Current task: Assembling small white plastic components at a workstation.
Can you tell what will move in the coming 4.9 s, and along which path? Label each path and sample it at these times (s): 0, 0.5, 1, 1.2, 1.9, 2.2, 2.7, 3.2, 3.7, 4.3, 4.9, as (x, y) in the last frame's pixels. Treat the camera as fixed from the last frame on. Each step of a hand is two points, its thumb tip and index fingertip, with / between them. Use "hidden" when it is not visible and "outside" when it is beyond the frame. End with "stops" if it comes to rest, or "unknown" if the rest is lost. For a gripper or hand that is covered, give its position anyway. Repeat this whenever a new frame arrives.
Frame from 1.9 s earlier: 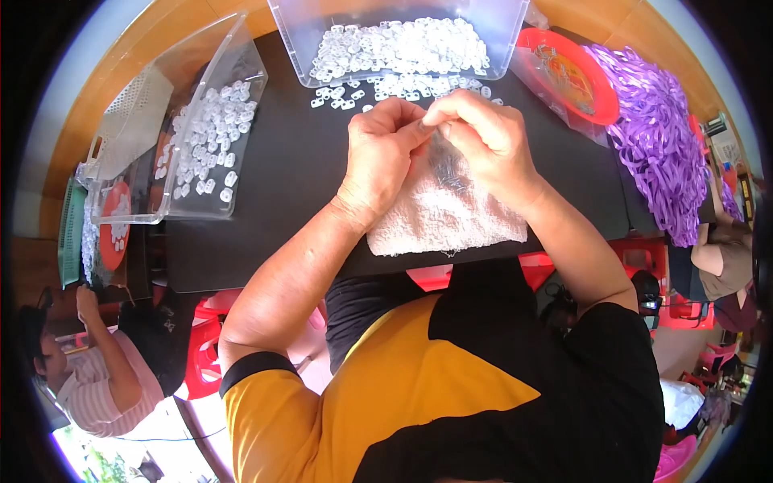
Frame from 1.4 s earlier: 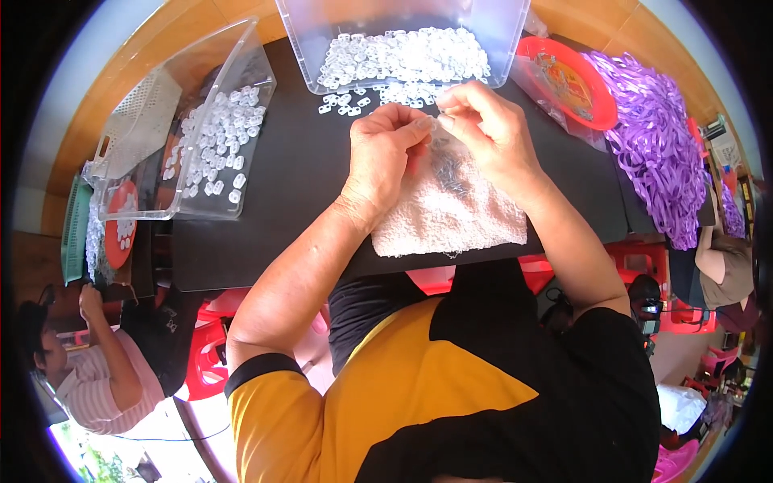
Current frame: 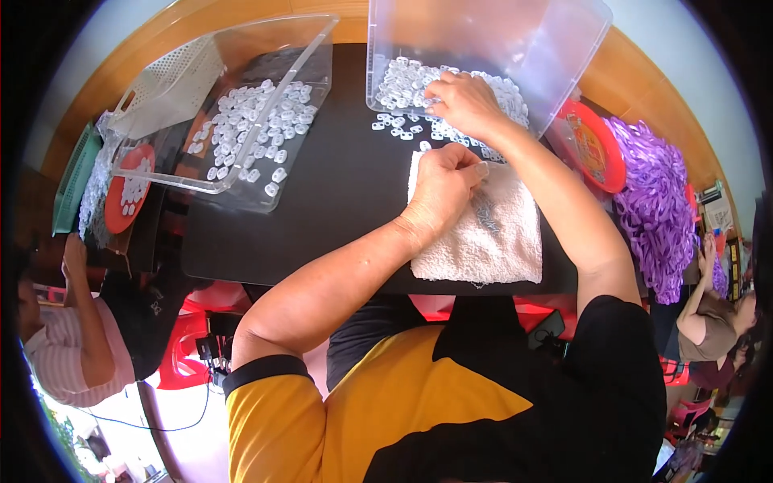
white rounded plastic buckle cap: hidden hidden (522, 183) (507, 180) (502, 169) (500, 163) (496, 154) (497, 154) (489, 158) (484, 160) (502, 160)
right hand: (431, 106)/(435, 99) (428, 107)/(432, 100) (532, 189)/(534, 180) (518, 183)/(515, 175) (509, 172)/(510, 165) (503, 178)/(504, 166) (500, 153)/(501, 156) (503, 153)/(503, 155) (491, 155)/(491, 157) (490, 159)/(487, 166) (508, 159)/(504, 172)

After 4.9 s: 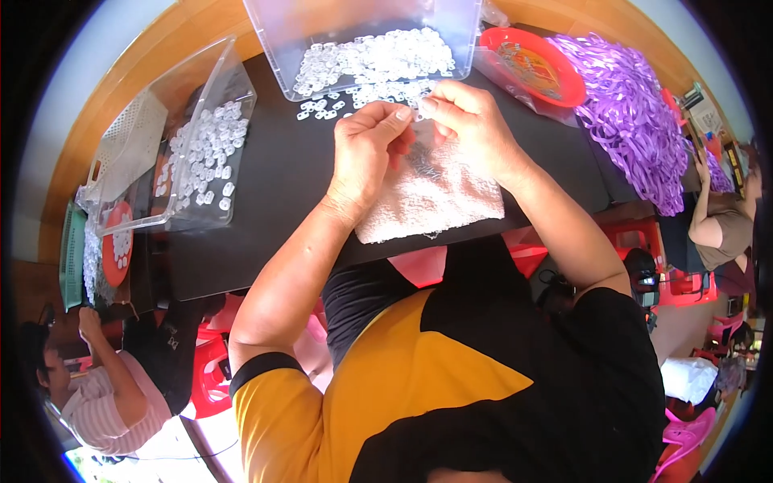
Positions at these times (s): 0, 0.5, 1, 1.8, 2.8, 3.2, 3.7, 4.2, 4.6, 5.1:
white plastic buckle base plate: (408, 111) (428, 123) (414, 119) (508, 127) (502, 124) (501, 119) (452, 144) (452, 144) (443, 144) (431, 144)
white rounded plastic buckle cap: (422, 106) (434, 121) (415, 118) (508, 127) (502, 124) (501, 119) (452, 144) (452, 143) (443, 144) (431, 143)
left hand: (407, 111)/(413, 122) (424, 123)/(425, 135) (416, 122)/(415, 133) (414, 124)/(417, 135) (413, 125)/(414, 132) (422, 131)/(424, 129) (448, 161)/(450, 138) (444, 158)/(438, 140) (447, 161)/(436, 139) (438, 157)/(422, 144)
right hand: (425, 103)/(430, 117) (436, 115)/(441, 129) (420, 116)/(425, 130) (509, 126)/(521, 124) (506, 126)/(515, 128) (500, 115)/(510, 132) (451, 142)/(468, 152) (451, 134)/(458, 147) (445, 134)/(452, 149) (431, 132)/(441, 149)

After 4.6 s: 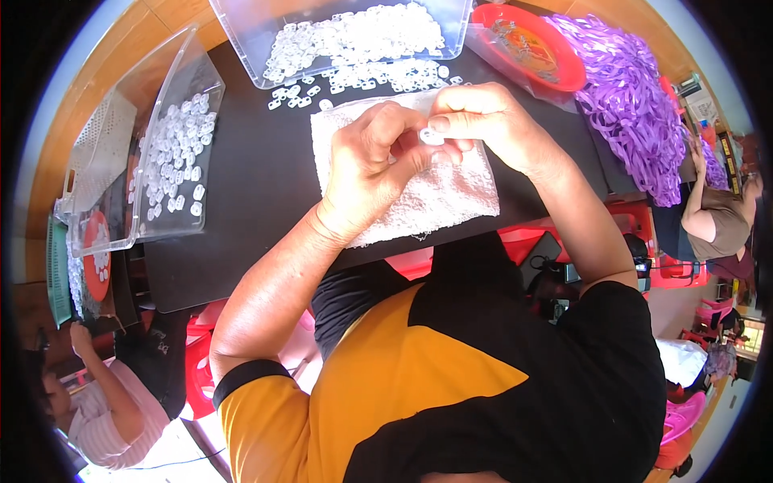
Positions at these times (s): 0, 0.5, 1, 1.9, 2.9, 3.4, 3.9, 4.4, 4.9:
white plastic buckle base plate: (431, 136) (417, 136) (424, 130) (423, 114) (419, 128) (415, 136) (420, 125) (420, 122) (412, 118)
white rounded plastic buckle cap: (431, 136) (417, 134) (424, 129) (423, 113) (419, 127) (415, 135) (420, 124) (420, 121) (412, 116)
left hand: (435, 155)/(423, 131) (426, 151)/(407, 136) (432, 148)/(421, 124) (423, 129)/(419, 116) (431, 145)/(420, 122) (432, 150)/(414, 136) (430, 142)/(417, 120) (425, 136)/(416, 114) (417, 134)/(407, 111)
right hand: (433, 126)/(442, 142) (417, 123)/(429, 141) (426, 117)/(431, 134) (425, 112)/(429, 125) (427, 116)/(430, 137) (424, 127)/(434, 146) (430, 113)/(433, 130) (434, 103)/(425, 119) (436, 98)/(433, 115)

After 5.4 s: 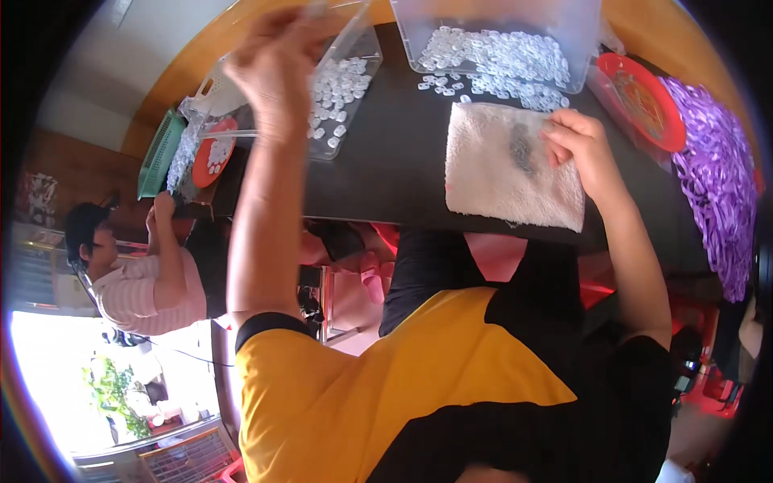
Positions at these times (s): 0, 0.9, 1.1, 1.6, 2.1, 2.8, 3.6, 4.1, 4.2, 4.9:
white plastic buckle base plate: hidden hidden (456, 82) hidden hidden hidden hidden hidden hidden (520, 113)
left hand: (319, 14)/(312, 14) (454, 91)/(452, 86) (457, 82)/(455, 77) (494, 131)/(501, 128) (489, 135)/(483, 125) (494, 123)/(492, 117) (493, 128)/(493, 120) (492, 126)/(490, 119) (488, 123)/(486, 117) (519, 114)/(515, 119)
right hand: (547, 126)/(547, 138) (546, 131)/(547, 128) (523, 117)/(526, 116) (528, 130)/(522, 125) (529, 128)/(535, 125) (548, 128)/(543, 121) (548, 127)/(545, 123) (557, 124)/(554, 121) (557, 123)/(554, 120) (548, 122)/(546, 121)

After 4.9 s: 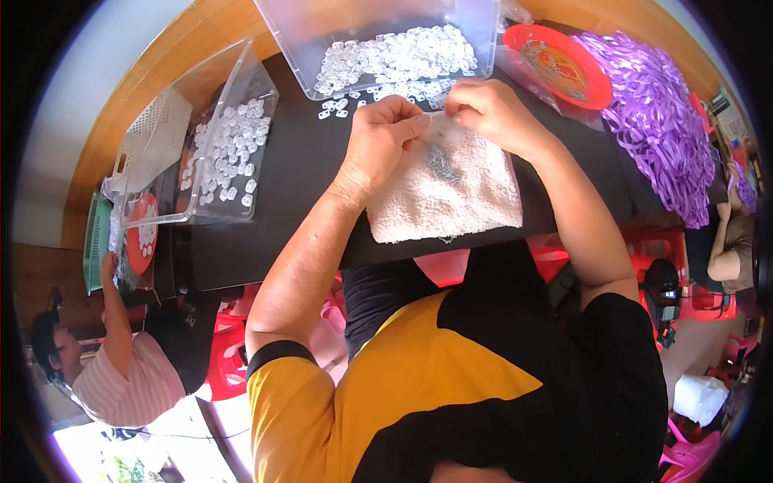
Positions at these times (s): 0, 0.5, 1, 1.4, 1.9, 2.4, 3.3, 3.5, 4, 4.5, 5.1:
small metal spring clip: hidden (442, 112) (429, 107) (431, 107) (431, 107) (426, 111) (431, 106) (428, 108) (425, 116) (425, 120) (424, 124)
left hand: (428, 119)/(425, 126) (423, 117)/(422, 123) (434, 122)/(434, 118) (428, 109)/(435, 114) (422, 106)/(431, 113) (418, 108)/(425, 117) (417, 107)/(426, 103) (417, 107)/(424, 106) (416, 107)/(422, 107) (418, 110)/(424, 109) (412, 109)/(418, 107)
right hand: (461, 118)/(459, 117) (453, 113)/(452, 109) (438, 109)/(438, 104) (442, 107)/(439, 105) (441, 107)/(437, 106) (435, 112)/(434, 110) (441, 108)/(444, 106) (438, 108)/(442, 107) (435, 115)/(439, 113) (435, 121)/(441, 118) (432, 125)/(438, 122)

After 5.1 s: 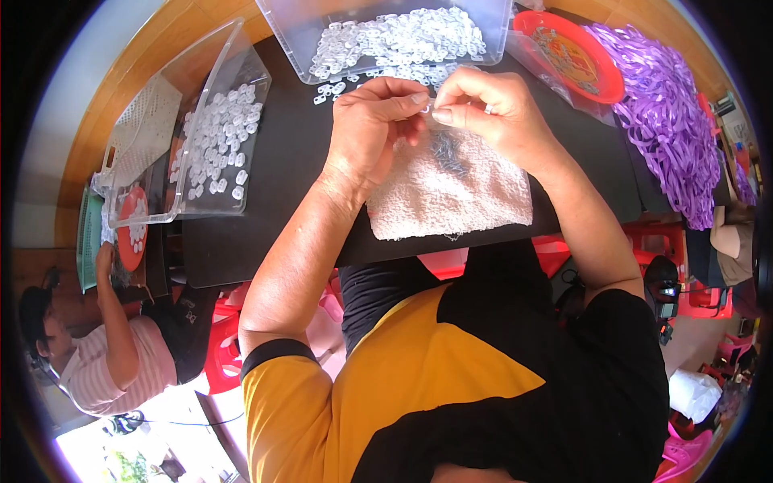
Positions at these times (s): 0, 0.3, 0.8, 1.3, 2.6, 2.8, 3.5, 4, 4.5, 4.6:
left hand: (419, 95)/(424, 93) (415, 92)/(420, 89) (413, 89)/(417, 87) (415, 88)/(418, 87) (432, 99)/(432, 98) (423, 95)/(425, 96) (435, 102)/(433, 102) stops
right hand: (441, 112)/(447, 110) (445, 106)/(454, 105) (443, 113)/(451, 111) (437, 121)/(447, 121) (439, 116)/(445, 121) (438, 115)/(445, 120) (450, 99)/(458, 95) (440, 103)/(446, 104) (447, 92)/(451, 94) (446, 95)/(450, 96)

